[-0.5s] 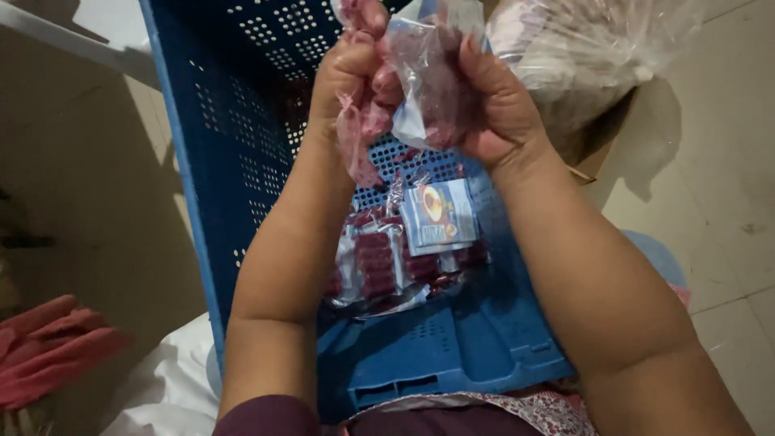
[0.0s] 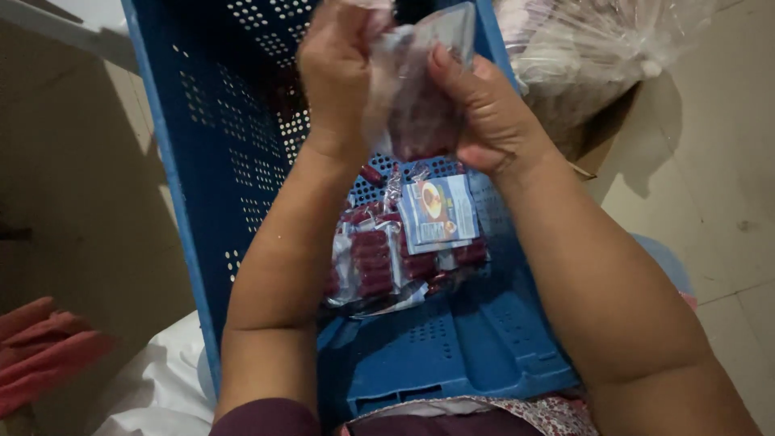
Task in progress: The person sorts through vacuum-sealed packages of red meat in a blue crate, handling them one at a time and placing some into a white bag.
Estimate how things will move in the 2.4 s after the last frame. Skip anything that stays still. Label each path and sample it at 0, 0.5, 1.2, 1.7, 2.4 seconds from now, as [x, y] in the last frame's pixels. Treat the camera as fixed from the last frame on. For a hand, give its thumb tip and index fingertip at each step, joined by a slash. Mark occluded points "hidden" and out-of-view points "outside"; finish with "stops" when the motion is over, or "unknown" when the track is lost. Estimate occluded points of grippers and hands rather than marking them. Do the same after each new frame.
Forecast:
clear and blue plastic sausage package: [424, 87] [459, 67] [467, 58] [457, 62] [455, 61]
bunch of red sausages in casings: [373, 30] [352, 95] hidden hidden hidden
red sausage with loose casing: [411, 140] [411, 140] [411, 140] [411, 134] [385, 126]
left hand: [376, 32]/[385, 22] [346, 72]/[349, 68] [374, 165]/[367, 149] [430, 171]/[411, 154] [384, 139]/[385, 139]
right hand: [437, 51]/[414, 52] [499, 25]/[456, 32] [518, 1]/[471, 2] [508, 3]/[467, 11] [505, 4]/[460, 15]

